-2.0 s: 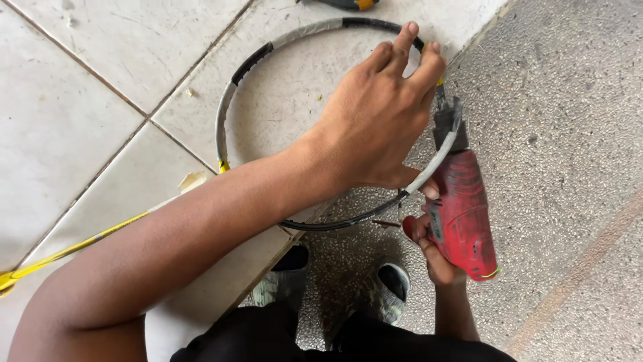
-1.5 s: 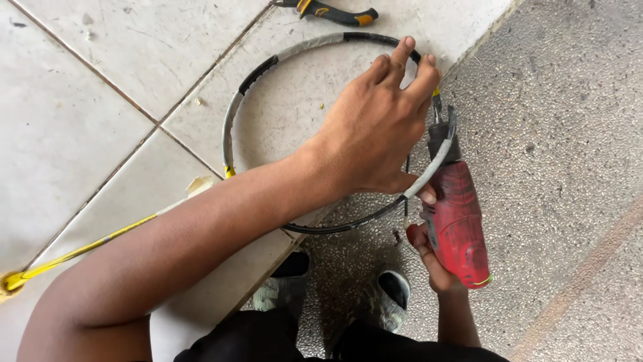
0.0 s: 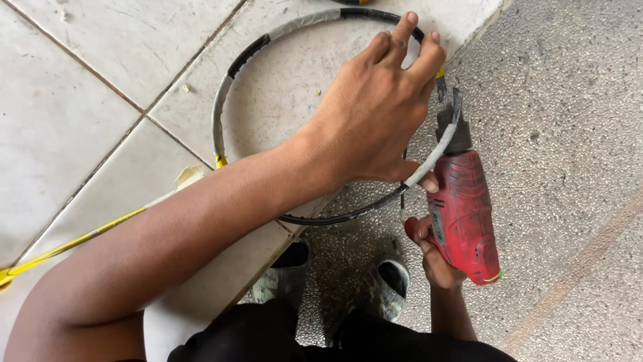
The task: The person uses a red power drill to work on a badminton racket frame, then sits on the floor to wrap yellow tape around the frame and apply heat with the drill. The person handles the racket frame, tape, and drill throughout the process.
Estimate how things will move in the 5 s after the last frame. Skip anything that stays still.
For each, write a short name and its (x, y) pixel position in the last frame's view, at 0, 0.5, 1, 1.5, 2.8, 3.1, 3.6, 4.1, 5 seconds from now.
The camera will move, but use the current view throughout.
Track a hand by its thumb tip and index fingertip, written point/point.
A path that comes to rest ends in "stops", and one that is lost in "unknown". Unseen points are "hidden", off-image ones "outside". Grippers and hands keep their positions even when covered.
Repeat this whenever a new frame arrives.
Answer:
left hand: (425, 173)/(418, 69) (424, 177)/(412, 81) (425, 171)/(412, 79) (425, 173)/(408, 83) (425, 169)/(426, 62) (421, 169)/(426, 58) (425, 171)/(415, 73) (427, 178)/(412, 69) (421, 169)/(409, 75)
right hand: (425, 244)/(424, 233) (430, 242)/(432, 206) (446, 204)/(430, 198) (419, 217)/(432, 193) (462, 193)/(444, 170) (424, 249)/(426, 238) (422, 237)/(427, 203) (436, 242)/(431, 205) (424, 240)/(429, 209)

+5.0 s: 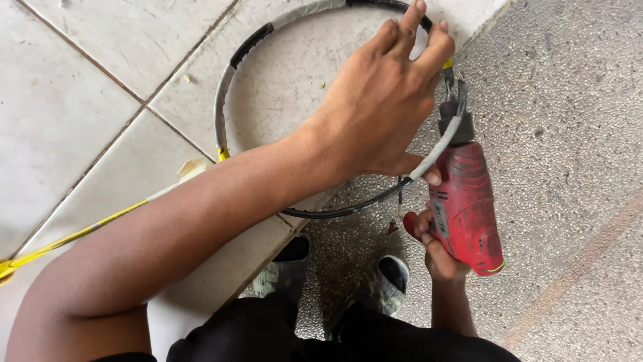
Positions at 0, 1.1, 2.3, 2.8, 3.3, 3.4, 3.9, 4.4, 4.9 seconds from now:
red power drill: (465, 195) (459, 197) (465, 195) (465, 198) (461, 197) (463, 199) (460, 196) (468, 192) (452, 197)
left hand: (425, 166)/(416, 70) (425, 165)/(418, 66) (422, 167)/(414, 73) (425, 161)/(407, 81) (423, 160)/(410, 82) (422, 165)/(414, 76) (423, 158)/(412, 78) (427, 167)/(416, 73) (428, 167)/(413, 73)
right hand: (427, 236)/(433, 206) (420, 237)/(426, 215) (428, 242)/(429, 203) (425, 238)/(428, 219) (423, 240)/(426, 225) (423, 242)/(425, 226) (423, 238)/(422, 227) (425, 236)/(430, 216) (447, 204)/(436, 204)

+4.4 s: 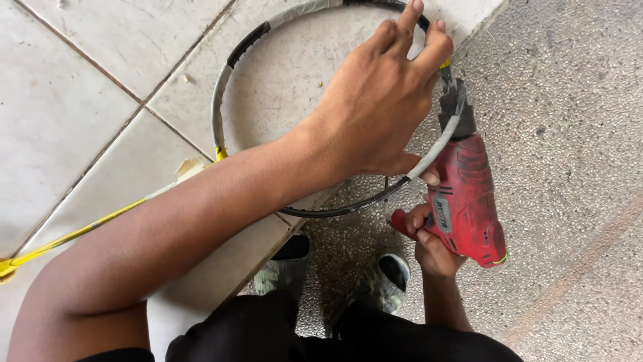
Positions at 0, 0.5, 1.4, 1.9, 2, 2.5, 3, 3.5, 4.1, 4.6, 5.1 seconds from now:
red power drill: (466, 190) (451, 195) (461, 213) (454, 212) (458, 211) (464, 210) (461, 195) (457, 194) (450, 191) (465, 197) (452, 189)
left hand: (424, 165)/(413, 70) (425, 166)/(410, 70) (423, 172)/(409, 67) (428, 174)/(417, 56) (424, 168)/(416, 60) (427, 171)/(413, 61) (429, 167)/(414, 63) (427, 165)/(414, 62) (430, 166)/(413, 62) (430, 181)/(413, 58) (422, 166)/(414, 58)
right hand: (423, 235)/(428, 215) (447, 203)/(435, 202) (441, 233)/(434, 222) (456, 230)/(447, 211) (442, 230)/(444, 214) (428, 233)/(434, 235) (449, 204)/(458, 174) (460, 207)/(448, 194) (460, 196)/(449, 169) (429, 243)/(426, 219) (415, 231)/(420, 205)

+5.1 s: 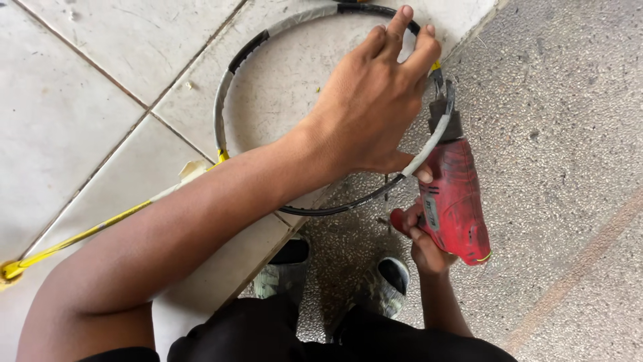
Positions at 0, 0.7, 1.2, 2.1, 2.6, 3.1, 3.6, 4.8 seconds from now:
red power drill: (451, 191) (455, 199) (465, 208) (449, 196) (458, 204) (453, 195) (457, 190) (601, 111)
yellow, black and grey unstrung badminton racket: (223, 157) (223, 157) (222, 159) (223, 157) (221, 155) (222, 155) (221, 154) (222, 136)
left hand: (421, 167)/(412, 64) (418, 167)/(413, 56) (417, 171)/(411, 61) (424, 168)/(404, 68) (417, 164)/(407, 64) (417, 160)/(406, 69) (415, 159)/(407, 63) (410, 136)/(453, 15)
right hand: (416, 233)/(420, 207) (422, 240)/(422, 226) (432, 250)/(431, 242) (442, 215)/(431, 200) (435, 229)/(430, 218) (418, 232)/(420, 209) (420, 232)/(420, 206) (565, 209)/(569, 165)

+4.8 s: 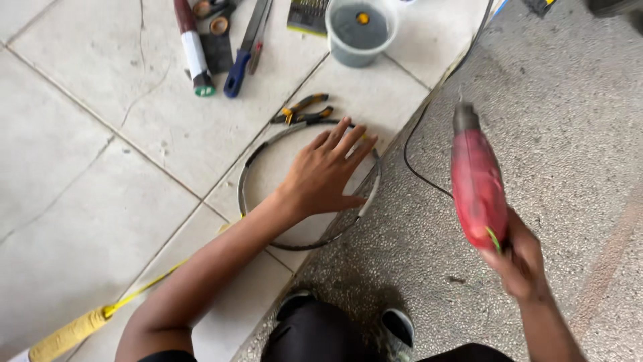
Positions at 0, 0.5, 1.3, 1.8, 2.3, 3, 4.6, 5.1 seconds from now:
red power drill: (477, 181) (418, 57) (391, 9) (418, 2) stops
yellow, black and grey unstrung badminton racket: (244, 216) (255, 189) (213, 189) hidden hidden hidden outside (77, 238)
left hand: (367, 205)/(376, 136) (301, 169)/(284, 135) (241, 116)/(240, 111) outside unknown
right hand: (478, 246)/(476, 215) (402, 100)/(431, 58) (400, 77)/(422, 53) unknown

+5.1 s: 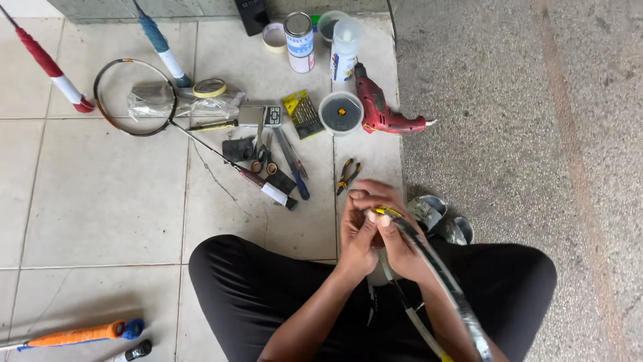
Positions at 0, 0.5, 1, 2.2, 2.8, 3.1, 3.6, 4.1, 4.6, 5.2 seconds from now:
yellow, black and grey unstrung badminton racket: (417, 282) (401, 286) (403, 274) (388, 276) (394, 269) (394, 268) (404, 268) (414, 268) (400, 269) (413, 258)
left hand: (370, 207)/(372, 202) (383, 221)/(375, 198) (369, 211)/(377, 205) (371, 269)/(390, 254) (367, 213)/(374, 218) (367, 212)/(373, 218) (370, 214)/(376, 213) (369, 216)/(378, 210) (344, 196)/(351, 179) (362, 206)/(386, 207)
right hand: (377, 206)/(367, 192) (381, 207)/(371, 208) (384, 206)/(365, 214) (390, 241)/(387, 232) (389, 204)/(380, 213) (388, 205)/(380, 215) (397, 206)/(387, 213) (373, 210)/(368, 213) (391, 203)/(385, 198) (416, 200)/(401, 184)

